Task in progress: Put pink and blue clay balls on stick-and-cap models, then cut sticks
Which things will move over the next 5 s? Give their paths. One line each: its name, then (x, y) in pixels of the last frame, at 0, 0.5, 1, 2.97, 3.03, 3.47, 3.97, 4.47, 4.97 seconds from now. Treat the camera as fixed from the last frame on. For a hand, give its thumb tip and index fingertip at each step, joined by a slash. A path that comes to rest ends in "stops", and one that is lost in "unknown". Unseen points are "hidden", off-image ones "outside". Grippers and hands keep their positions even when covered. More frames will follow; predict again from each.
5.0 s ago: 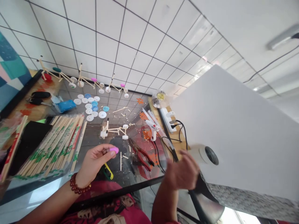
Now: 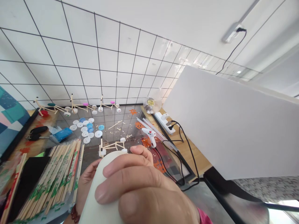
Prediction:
small pink clay ball: hidden hidden (105, 163) (111, 167) (112, 168) (118, 174) (120, 176) (118, 168) (121, 172)
white tumbler with steel rim: hidden hidden (151, 173) (209, 153) (209, 153) (209, 160) stops

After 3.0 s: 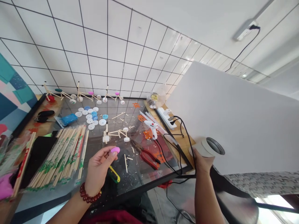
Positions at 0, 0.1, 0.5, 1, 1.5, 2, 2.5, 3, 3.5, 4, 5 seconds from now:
small pink clay ball: (115, 150) (116, 151) (121, 157) (123, 158) (122, 151) (124, 154) (122, 158) (121, 160) (120, 159) (121, 161) (127, 156)
left hand: (116, 152)/(115, 148) (117, 152)/(116, 148) (124, 158)/(124, 155) (126, 162)/(125, 158) (120, 157)/(121, 153) (123, 159)/(124, 154) (127, 161)/(125, 155) (127, 162)/(125, 156) (126, 162)/(125, 157) (127, 163)/(126, 158) (125, 162)/(123, 153)
right hand: (193, 147)/(204, 146) (193, 147)/(204, 146) (227, 167)/(226, 167) (122, 161)/(121, 155) (121, 156)/(121, 148) (123, 160)/(122, 151) (124, 160)/(121, 155) (125, 158)/(119, 157) (125, 157)/(118, 157) (124, 160)/(118, 159) (126, 166)/(124, 154)

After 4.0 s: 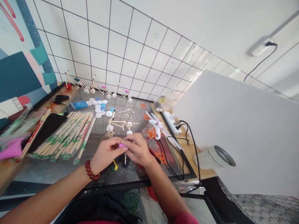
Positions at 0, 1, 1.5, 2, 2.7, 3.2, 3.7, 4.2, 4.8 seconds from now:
small pink clay ball: (122, 146) (129, 140) (128, 143) stops
left hand: (127, 148)/(128, 145) (126, 145)/(125, 138) (125, 144)/(126, 141) (126, 141)/(125, 140) (125, 142)/(125, 142) (125, 143)/(125, 146) (126, 141)/(125, 146) (123, 137)/(125, 144) (127, 142)/(126, 145)
right hand: (125, 146)/(120, 143) (127, 149)/(126, 139) (123, 149)/(125, 140) (122, 149)/(123, 140) (124, 148)/(124, 139) (124, 151)/(123, 141) (122, 151)/(124, 142) (121, 149)/(124, 141) (122, 148)/(122, 140)

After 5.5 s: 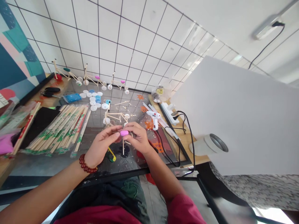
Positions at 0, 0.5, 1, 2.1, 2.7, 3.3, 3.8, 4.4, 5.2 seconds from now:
left hand: (122, 133)/(123, 127) (124, 134)/(125, 132) (121, 131)/(124, 133) (126, 135)/(125, 134) (126, 137)/(126, 135) (125, 139)/(126, 137) (122, 134)/(123, 135) (122, 135)/(123, 138) (120, 128)/(123, 133)

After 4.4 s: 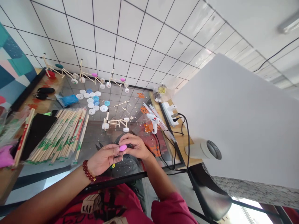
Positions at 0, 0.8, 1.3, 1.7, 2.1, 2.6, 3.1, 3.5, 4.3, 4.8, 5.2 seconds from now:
small pink clay ball: (123, 147) (122, 144) (120, 148) (120, 149) (119, 150) (121, 144) (115, 143) (117, 142) stops
left hand: (121, 149)/(122, 149) (119, 142)/(122, 145) (124, 149)/(124, 145) (124, 150)/(124, 149) (124, 150)/(123, 149) (119, 143)/(122, 144) (115, 143)/(116, 144) (95, 134)/(97, 131) (109, 128)/(106, 114) (110, 126)/(107, 114) (100, 125)/(94, 113)
right hand: (121, 154)/(119, 147) (120, 150)/(119, 142) (121, 149)/(116, 145) (120, 150)/(117, 148) (120, 152)/(117, 148) (118, 149)/(118, 141) (115, 151)/(117, 140) (116, 146)/(116, 141) (123, 127)/(124, 125) (122, 127)/(121, 127) (122, 138)/(123, 133)

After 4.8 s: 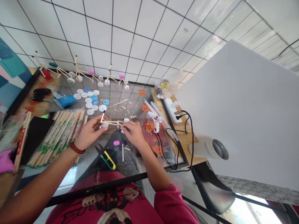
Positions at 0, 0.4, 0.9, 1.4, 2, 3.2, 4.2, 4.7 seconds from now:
small pink clay ball: (116, 143) (116, 143) (112, 142) (109, 148) (110, 147) (109, 145) (108, 146) (107, 149)
left hand: (109, 127)/(106, 115) (98, 127)/(91, 114) (105, 143)/(108, 139) (105, 148)/(107, 145) (107, 148)/(110, 146) (105, 142)/(110, 144) (110, 148)/(111, 147) (109, 148)/(111, 148)
right hand: (122, 127)/(121, 127) (121, 139)/(122, 134) (114, 145)/(112, 141) (108, 152)/(107, 145) (107, 151)/(108, 145) (109, 149)/(107, 141) (108, 150)/(105, 144) (106, 155)/(103, 145)

